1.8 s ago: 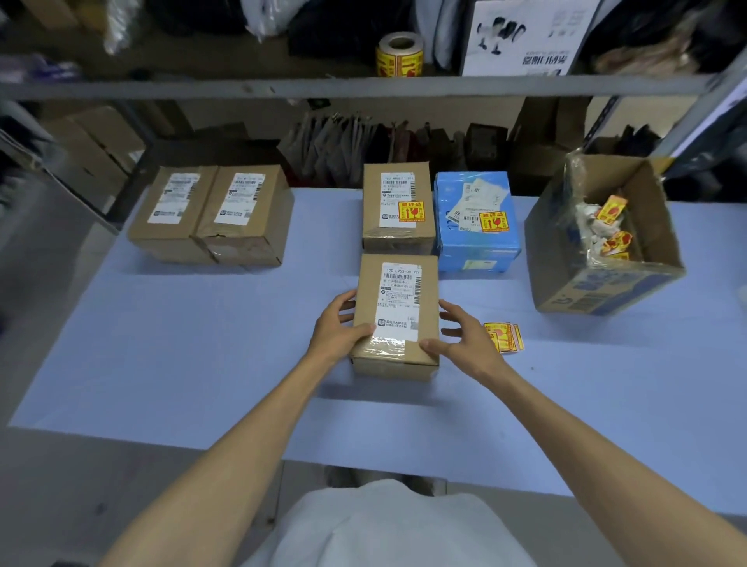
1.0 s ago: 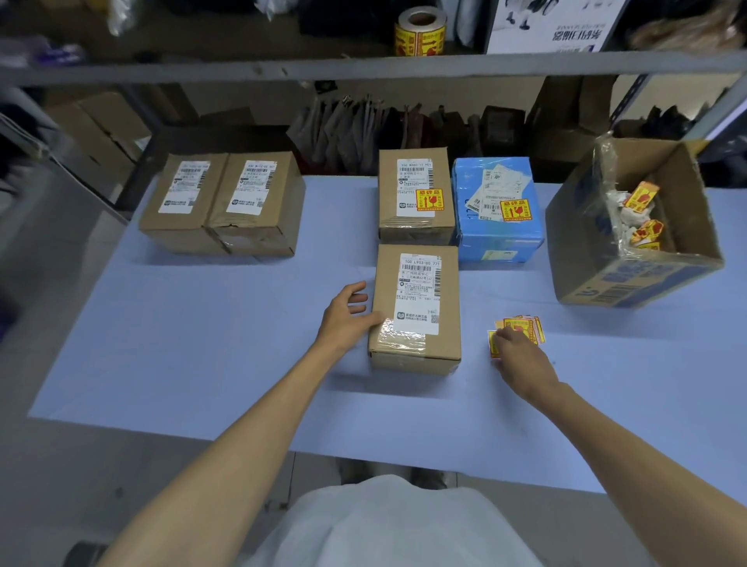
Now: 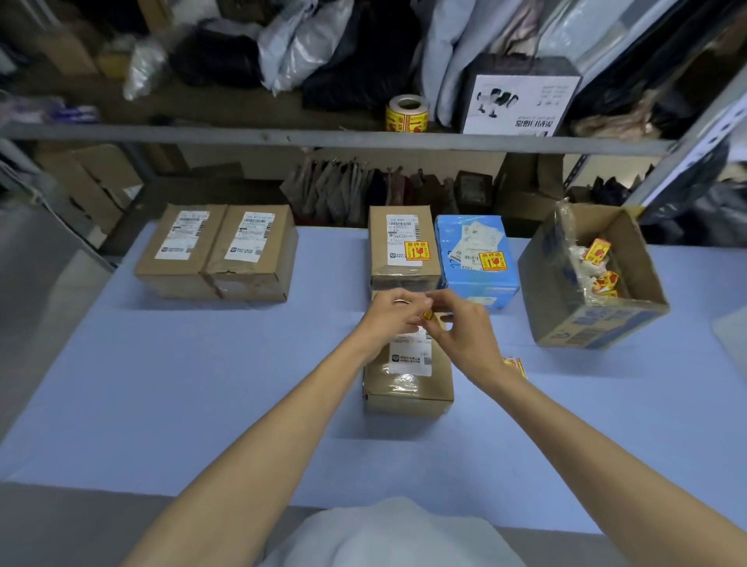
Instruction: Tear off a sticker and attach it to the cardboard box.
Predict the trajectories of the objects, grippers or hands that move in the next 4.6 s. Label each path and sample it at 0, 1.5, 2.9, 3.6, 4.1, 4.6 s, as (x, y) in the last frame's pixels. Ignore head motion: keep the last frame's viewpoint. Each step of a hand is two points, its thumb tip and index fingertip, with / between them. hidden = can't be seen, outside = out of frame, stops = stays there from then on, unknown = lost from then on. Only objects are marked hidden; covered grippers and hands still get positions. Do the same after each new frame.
yellow and red fragile sticker: (427, 313) (417, 318) (403, 315) (404, 305) stops
white sticker backing paper: hidden hidden hidden hidden (383, 308) (363, 301)
left hand: (430, 300)/(428, 303) (400, 309)/(401, 311) (400, 303)/(406, 304) (399, 297)/(398, 302) (374, 294)/(383, 290) (367, 284)/(368, 303)
right hand: (419, 319)/(423, 298) (417, 304)/(420, 290) (403, 301)/(403, 306) (417, 302)/(411, 305) (423, 301)/(417, 302) (430, 299)/(424, 301)

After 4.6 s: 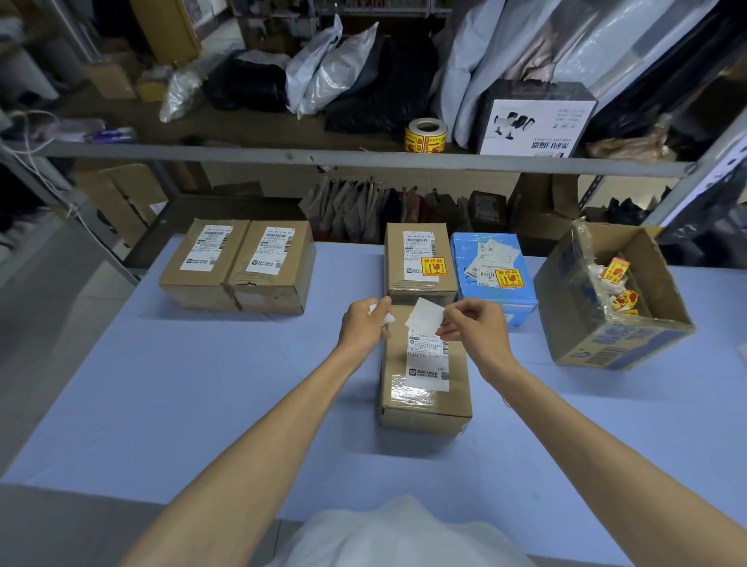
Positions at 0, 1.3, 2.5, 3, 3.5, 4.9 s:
yellow and red fragile sticker: (425, 317) (438, 326) (444, 330) (443, 343) (446, 349) (441, 365)
white sticker backing paper: (382, 313) hidden (406, 332) (405, 342) (410, 350) (406, 356)
left hand: (387, 297)/(387, 316) (434, 319)/(429, 320) (431, 325)/(425, 327) (428, 336)/(429, 340) (434, 344)/(432, 349) (431, 360)/(408, 346)
right hand: (449, 313)/(443, 315) (464, 321)/(449, 319) (458, 331)/(457, 328) (455, 342)/(469, 332) (458, 346)/(460, 347) (452, 365)/(472, 353)

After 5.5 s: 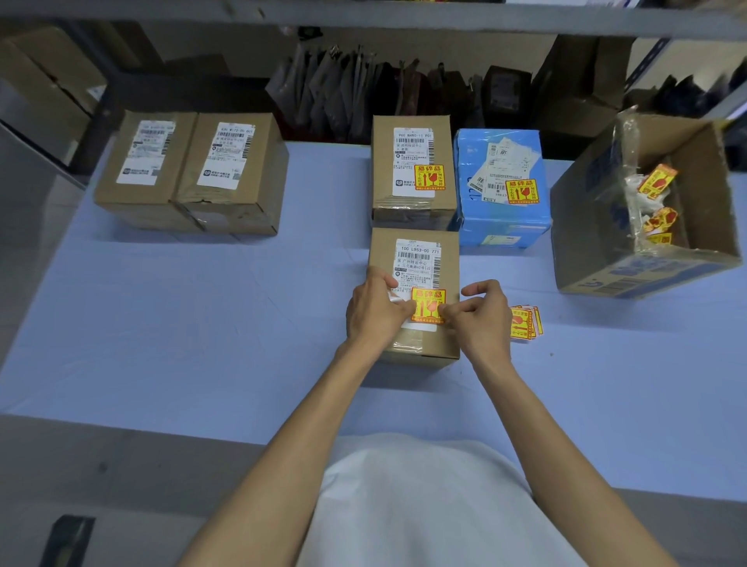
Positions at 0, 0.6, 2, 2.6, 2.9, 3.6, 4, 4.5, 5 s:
white sticker backing paper: hidden hidden hidden hidden hidden (419, 253) (454, 225) (455, 208) (451, 192)
left hand: (413, 303)/(392, 284) (410, 302)/(391, 285) (424, 310)/(373, 269) (425, 314)/(378, 270) (411, 312)/(380, 279) (419, 259)/(432, 243) (462, 233)/(470, 216) (457, 187)/(461, 191) (445, 199)/(457, 195)
right hand: (442, 306)/(464, 293) (448, 306)/(466, 293) (426, 309)/(446, 287) (421, 310)/(444, 284) (438, 307)/(445, 291) (425, 255)/(425, 249) (466, 225)/(471, 215) (457, 212)/(463, 194) (457, 185)/(453, 181)

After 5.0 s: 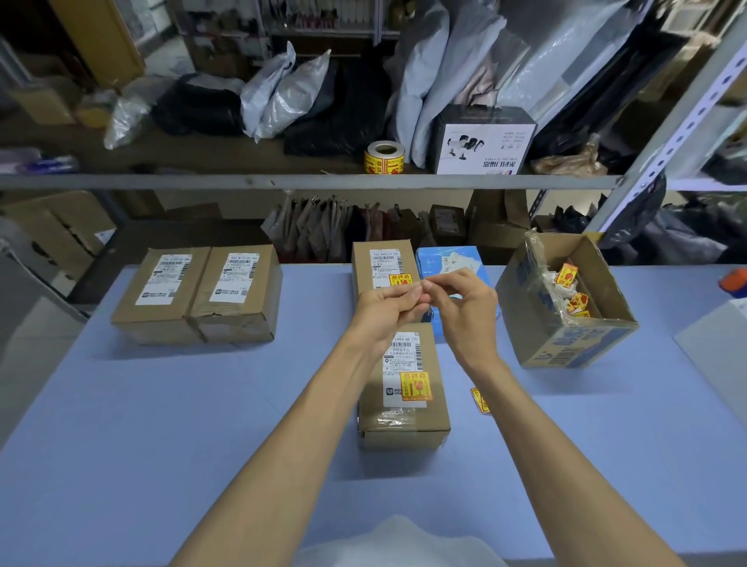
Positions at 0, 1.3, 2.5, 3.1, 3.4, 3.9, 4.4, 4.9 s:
brown cardboard box with shipping label: (403, 383) (403, 383) (403, 383) (403, 383) (402, 382) (378, 386) (309, 345) (312, 274)
yellow and red fragile sticker: (416, 386) (416, 386) (416, 386) (416, 386) (416, 386) (389, 389) (319, 346) (319, 276)
white sticker backing paper: (423, 288) (575, 258) hidden hidden hidden hidden hidden hidden
left hand: (420, 293)/(427, 290) (558, 259)/(565, 250) (485, 257)/(489, 246) (377, 342)/(379, 334) (379, 377)/(361, 353) (364, 395)/(343, 354) (294, 357)/(275, 321) (299, 287)/(280, 253)
right hand: (426, 283)/(423, 281) (576, 256)/(582, 251) (514, 266)/(515, 258) (429, 338)/(429, 324) (412, 382)/(430, 356) (393, 404)/(412, 341) (322, 360)/(340, 300) (321, 285)/(333, 260)

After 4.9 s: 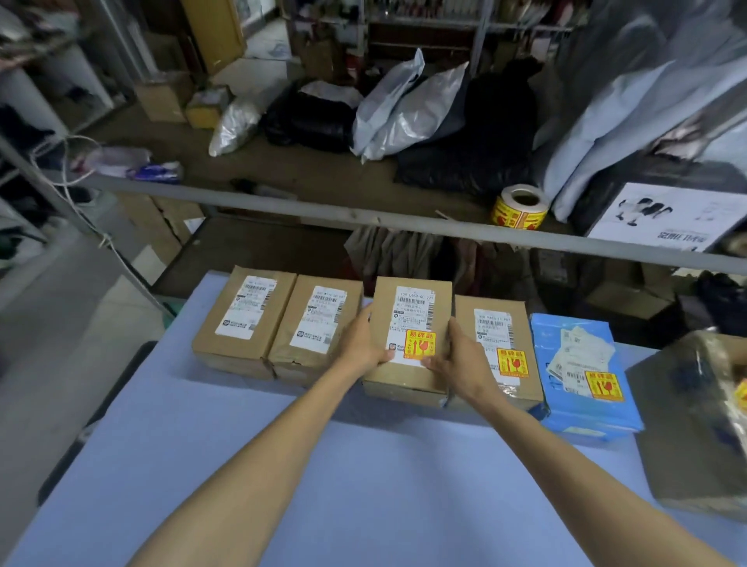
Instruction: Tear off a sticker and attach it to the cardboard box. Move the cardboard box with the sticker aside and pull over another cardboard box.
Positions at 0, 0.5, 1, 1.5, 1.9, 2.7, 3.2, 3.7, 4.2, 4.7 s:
brown cardboard box with shipping label: (315, 329) (315, 329) (315, 329) (323, 327) (322, 327) (361, 468) (507, 504) (502, 518) (503, 519) (505, 525)
yellow and red fragile sticker: hidden hidden hidden hidden hidden (617, 533) (617, 533) (617, 533) (600, 529) (604, 536)
left hand: (394, 354)/(376, 305) (391, 353)/(381, 307) (383, 344)/(378, 305) (310, 334)/(290, 312) (309, 331)/(280, 318) (335, 502)/(309, 460) (486, 537)/(455, 473) stops
right hand: (422, 357)/(438, 326) (427, 341)/(431, 342) (426, 352)/(435, 336) (326, 350)/(349, 319) (330, 358)/(348, 335) (386, 506)/(400, 463) (549, 545)/(568, 493) (603, 555)/(597, 527) outside outside/(606, 564)

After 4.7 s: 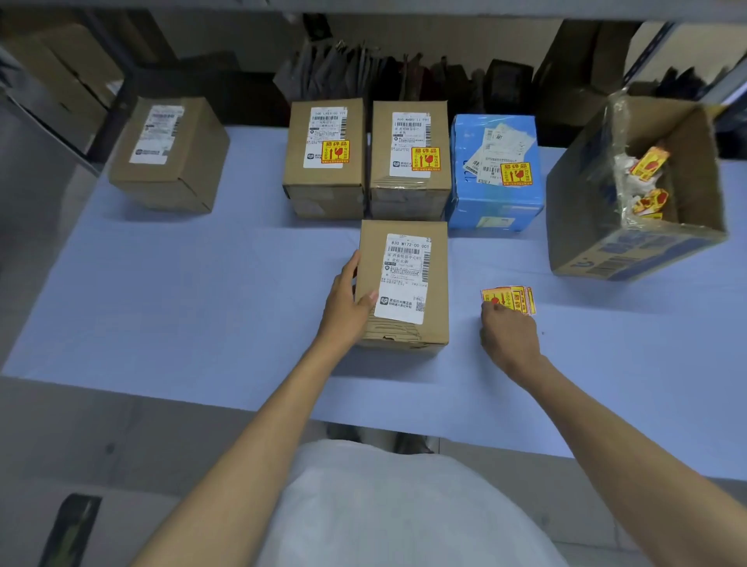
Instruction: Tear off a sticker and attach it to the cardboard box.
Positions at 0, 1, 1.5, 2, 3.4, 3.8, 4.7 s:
yellow and red fragile sticker: (500, 299) (398, 264) (406, 270) (416, 267) (393, 277) (391, 274) (406, 252)
left hand: (374, 290)/(357, 251) (390, 253)/(389, 246) (378, 251)/(379, 253) (388, 268)/(390, 272) (386, 259)/(385, 266) (384, 251)/(381, 261) (329, 252)/(323, 250)
right hand: (498, 324)/(492, 312) (400, 256)/(401, 249) (404, 249)/(412, 232) (414, 250)/(419, 236) (391, 257)/(386, 264) (389, 256)/(383, 264) (428, 242)/(419, 244)

